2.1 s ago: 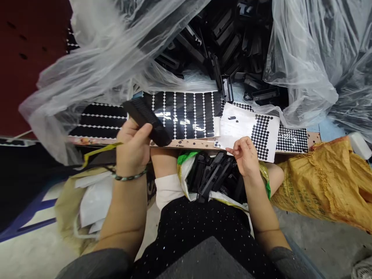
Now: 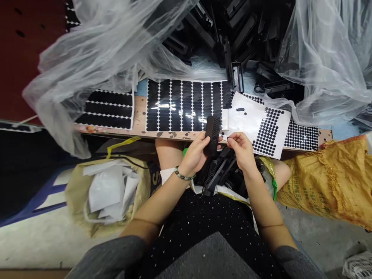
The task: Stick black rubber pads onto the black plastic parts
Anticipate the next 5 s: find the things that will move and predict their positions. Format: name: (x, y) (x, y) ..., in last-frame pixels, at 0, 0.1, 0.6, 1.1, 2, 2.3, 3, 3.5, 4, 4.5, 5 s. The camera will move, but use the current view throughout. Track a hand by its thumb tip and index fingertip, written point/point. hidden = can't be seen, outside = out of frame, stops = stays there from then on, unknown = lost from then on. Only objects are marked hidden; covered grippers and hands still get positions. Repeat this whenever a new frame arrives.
black plastic part: (212, 136) (214, 136) (217, 134) (206, 117) (206, 126) (206, 129) (209, 130) hidden hidden hidden hidden
black plastic part: (238, 78) (238, 78) (238, 78) (238, 78) (238, 78) (238, 78) (238, 78) (238, 78) (214, 105) (202, 126) (212, 128)
left hand: (212, 136)/(213, 133) (215, 136)/(216, 133) (217, 139)/(218, 136) (209, 114)/(207, 113) (211, 132)/(201, 119) (213, 138)/(202, 123) (217, 138)/(205, 125) (222, 194)/(239, 160) (217, 105)/(217, 102) (203, 126)/(203, 123) (213, 131)/(213, 126)
right hand: (226, 138)/(229, 138) (224, 137)/(227, 139) (218, 138)/(223, 141) (228, 111)/(228, 112) (227, 122)/(231, 128) (225, 126)/(228, 132) (225, 129)/(236, 107) (243, 96)/(247, 91) (227, 124)/(226, 114) (222, 134)/(221, 134) (216, 129)/(218, 132)

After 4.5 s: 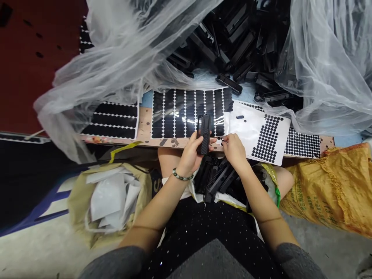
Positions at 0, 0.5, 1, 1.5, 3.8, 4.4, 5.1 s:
black plastic part: (203, 135) (213, 138) (212, 136) (210, 130) hidden hidden hidden
black plastic part: (229, 84) (229, 84) (229, 84) (229, 84) (230, 85) (206, 127) (214, 161)
left hand: (204, 136)/(205, 132) (214, 142)/(215, 135) (212, 140)/(213, 133) (209, 130)/(210, 126) (227, 87)/(230, 85) (200, 124)/(204, 128) (217, 164)/(215, 155)
right hand: (223, 142)/(222, 142) (218, 139)/(219, 141) (217, 129)/(224, 129) (224, 123)/(227, 125) (258, 149)/(248, 158) (223, 143)/(222, 144) (217, 161)/(219, 161)

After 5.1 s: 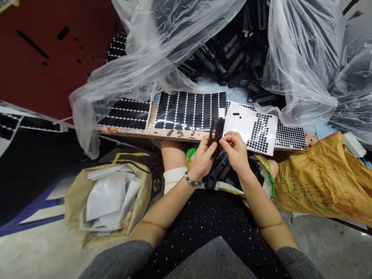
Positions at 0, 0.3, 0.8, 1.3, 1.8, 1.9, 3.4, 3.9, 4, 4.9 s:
black plastic part: (216, 136) (213, 131) (209, 109) (218, 119) (223, 122) (223, 122) hidden hidden hidden hidden
white sheet of round black pads: (251, 129) (251, 129) (251, 129) (251, 129) (251, 129) (251, 129) (250, 129) (239, 127) (242, 125) (240, 123)
glossy sheet of oblong black pads: (191, 112) (191, 112) (191, 112) (191, 112) (191, 112) (191, 112) (191, 112) (203, 114) stops
left hand: (218, 141)/(216, 138) (214, 138)/(214, 135) (210, 112)/(208, 113) (218, 126)/(218, 124) (222, 128)/(223, 127) (223, 129)/(223, 127) (223, 138)/(218, 119) (225, 114)/(226, 110) (220, 89)/(224, 86) (212, 91)/(211, 90)
right hand: (218, 139)/(220, 142) (215, 134)/(223, 133) (222, 111)/(222, 112) (227, 116)/(229, 122) (231, 119)/(232, 125) (230, 120)/(233, 126) (245, 134)/(250, 124) (230, 129)/(232, 120) (237, 128)/(237, 119) (243, 126)/(240, 126)

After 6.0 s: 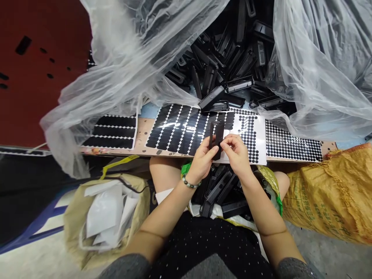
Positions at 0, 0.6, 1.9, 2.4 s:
black plastic part: (217, 136) (215, 138) (224, 140) (226, 145)
left hand: (220, 146)/(217, 136) (218, 141)/(218, 135) (223, 142)/(229, 135) (229, 150)/(226, 140)
right hand: (219, 142)/(221, 146) (228, 137)/(231, 137) (235, 135)/(237, 138) (234, 141)/(241, 117)

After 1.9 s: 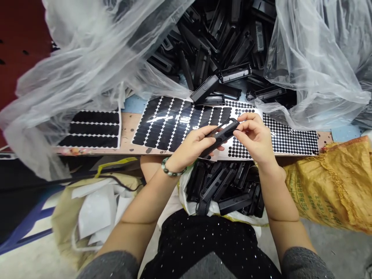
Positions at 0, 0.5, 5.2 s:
left hand: (219, 139)/(225, 130) (225, 147)/(222, 136) unknown
right hand: (231, 131)/(234, 134) (231, 137)/(238, 111) (266, 243)/(260, 243)

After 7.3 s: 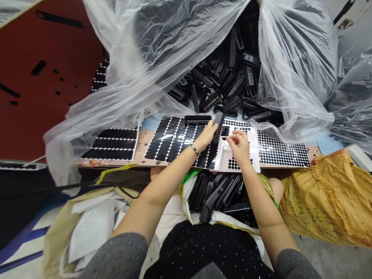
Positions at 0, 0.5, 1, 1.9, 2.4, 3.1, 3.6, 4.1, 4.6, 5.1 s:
black plastic part: (217, 128) (212, 155) (212, 157) (204, 160) (213, 158) (215, 158) (210, 205) hidden hidden hidden
black plastic part: (198, 120) (198, 120) (198, 120) (198, 120) (198, 120) (198, 120) (198, 120) (201, 132) (212, 150) (211, 129)
left hand: (217, 125)/(220, 125) (216, 164)/(207, 149) (216, 167)/(206, 152) (208, 165)/(204, 160) (214, 164)/(212, 157) (216, 167)/(215, 157) (206, 153)/(209, 149) (204, 131)/(199, 131) (211, 150)/(211, 148) (213, 130)/(213, 128)
right hand: (226, 137)/(228, 140) (229, 153)/(231, 157) (227, 154)/(227, 157) (230, 159)/(229, 159) (225, 158)/(228, 158) (215, 160)/(226, 158) (235, 159)/(233, 163) (227, 161)/(229, 162) (214, 152)/(215, 155) (226, 133)/(229, 136)

